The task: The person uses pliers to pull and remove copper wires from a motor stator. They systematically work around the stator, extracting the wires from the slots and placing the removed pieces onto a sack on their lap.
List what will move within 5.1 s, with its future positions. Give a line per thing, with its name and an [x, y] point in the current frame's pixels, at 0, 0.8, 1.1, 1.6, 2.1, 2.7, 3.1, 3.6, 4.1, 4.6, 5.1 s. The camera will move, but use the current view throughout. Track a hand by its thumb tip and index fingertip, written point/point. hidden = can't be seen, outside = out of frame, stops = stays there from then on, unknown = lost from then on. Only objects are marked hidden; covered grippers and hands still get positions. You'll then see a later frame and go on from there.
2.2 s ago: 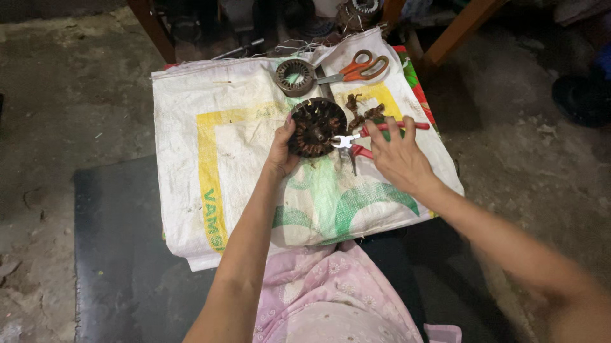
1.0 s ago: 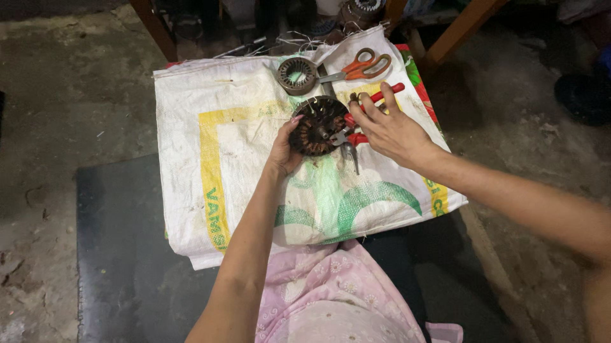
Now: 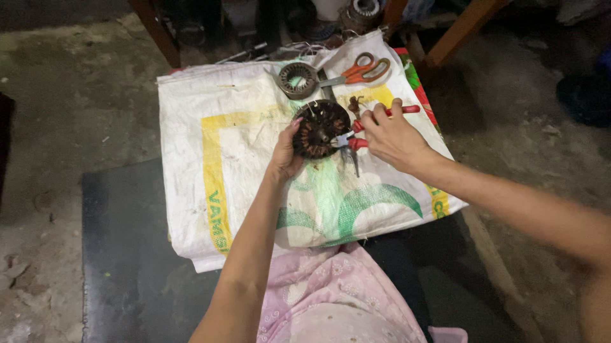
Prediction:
red-handled pliers: [361, 134] [354, 132] [353, 132] [352, 134] [359, 139] [364, 143] [365, 151] [363, 159] [363, 162] [361, 169] [364, 158]
right hand: [381, 142]/[382, 127] [377, 137]/[376, 119] [375, 131]/[379, 114] [369, 136]/[372, 119] [378, 144]/[385, 130] [384, 142]/[390, 130] [384, 159]/[389, 153] [381, 176]/[379, 167] [382, 186]/[371, 176] [377, 190]/[374, 175] [372, 173]/[375, 162]

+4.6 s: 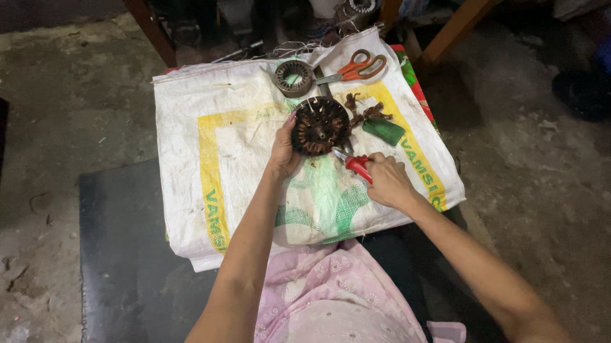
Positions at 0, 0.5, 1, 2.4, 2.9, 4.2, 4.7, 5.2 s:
red-handled pliers: [358, 165] [360, 154] [360, 150] [345, 166] [362, 166] [358, 154] stops
right hand: [374, 185]/[371, 171] [369, 169]/[372, 157] [371, 165]/[376, 151] [347, 182]/[356, 174] [370, 189]/[358, 183] [363, 164]/[361, 168] [364, 163]/[363, 168] [364, 172]/[362, 172]

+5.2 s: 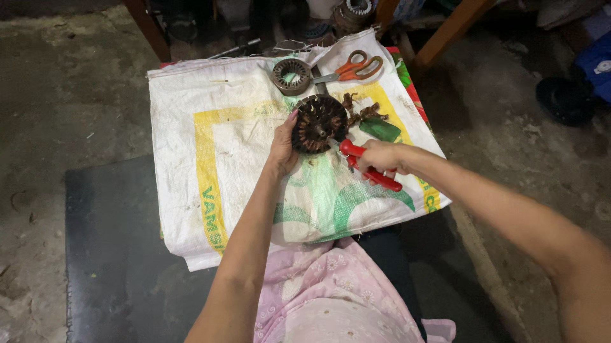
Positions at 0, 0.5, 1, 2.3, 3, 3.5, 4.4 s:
right hand: [362, 170]/[360, 171] [355, 174]/[359, 175] [350, 180]/[354, 179] [346, 177]/[352, 183] [363, 185]/[362, 171] [361, 183]/[352, 181] [364, 157]/[365, 164]

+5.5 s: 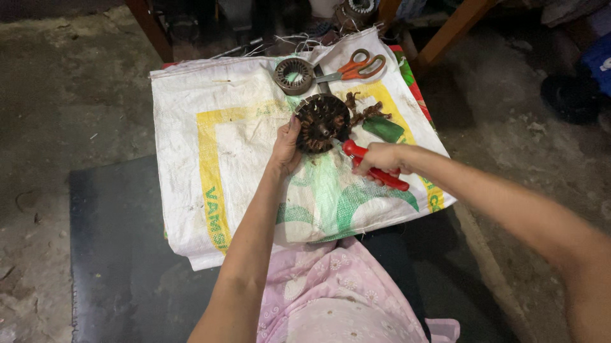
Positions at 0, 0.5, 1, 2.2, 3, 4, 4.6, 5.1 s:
red-handled pliers: [359, 156] [353, 167] [346, 148] [351, 175] [359, 167] [361, 153] [359, 160] [355, 165]
left hand: [294, 118]/[309, 124] [284, 116]/[309, 116] [287, 113]/[314, 115] [274, 117]/[305, 110] [291, 117]/[315, 121] [303, 128]/[309, 127] [306, 124]/[303, 133] [291, 115]/[310, 119]
right hand: [355, 174]/[362, 177] [359, 186]/[362, 180] [347, 165]/[356, 155] [356, 197]/[348, 194] [362, 181]/[364, 172] [359, 167]/[364, 170] [353, 178]/[364, 179] [360, 184]/[361, 179]

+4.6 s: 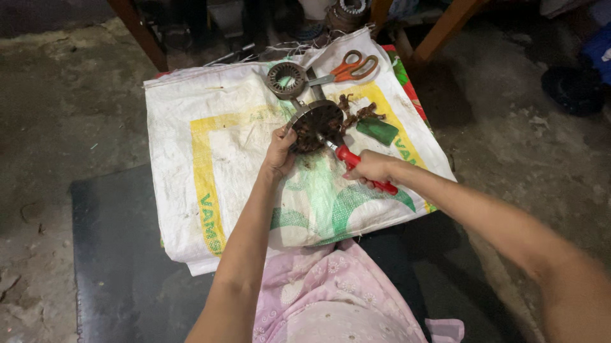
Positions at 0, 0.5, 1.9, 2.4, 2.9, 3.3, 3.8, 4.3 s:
left hand: [296, 126]/[294, 135] [280, 118]/[300, 121] [267, 117]/[299, 116] [276, 120]/[300, 122] stops
right hand: [345, 179]/[356, 179] [352, 184]/[353, 180] [356, 194]/[353, 190] [353, 189]/[347, 189] [348, 183]/[349, 185] [350, 179]/[351, 181] [356, 155]/[358, 161] [347, 155]/[356, 160]

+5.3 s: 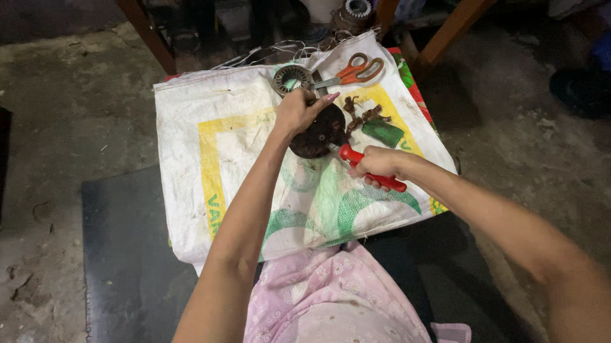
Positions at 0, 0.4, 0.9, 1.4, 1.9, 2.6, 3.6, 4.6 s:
dark round motor stator with copper windings: [317, 131] [314, 131] [301, 122] [302, 124] [308, 119] [306, 119] [310, 120] [310, 123]
red-handled pliers: [356, 160] [357, 160] [347, 156] [339, 164] [356, 160] [355, 161] [361, 155] [353, 167]
left hand: [333, 98]/[314, 112] [329, 95]/[316, 108] [307, 83]/[308, 95] [305, 82]/[309, 89] [307, 77]/[308, 90] [301, 79]/[304, 92] [309, 80]/[310, 96] [307, 87]/[310, 100]
right hand: [353, 175]/[357, 178] [354, 176]/[366, 177] [346, 175]/[352, 175] [336, 177]/[345, 171] [363, 178]/[371, 154] [359, 185]/[353, 181] [377, 165]/[367, 172] [369, 170]/[354, 181]

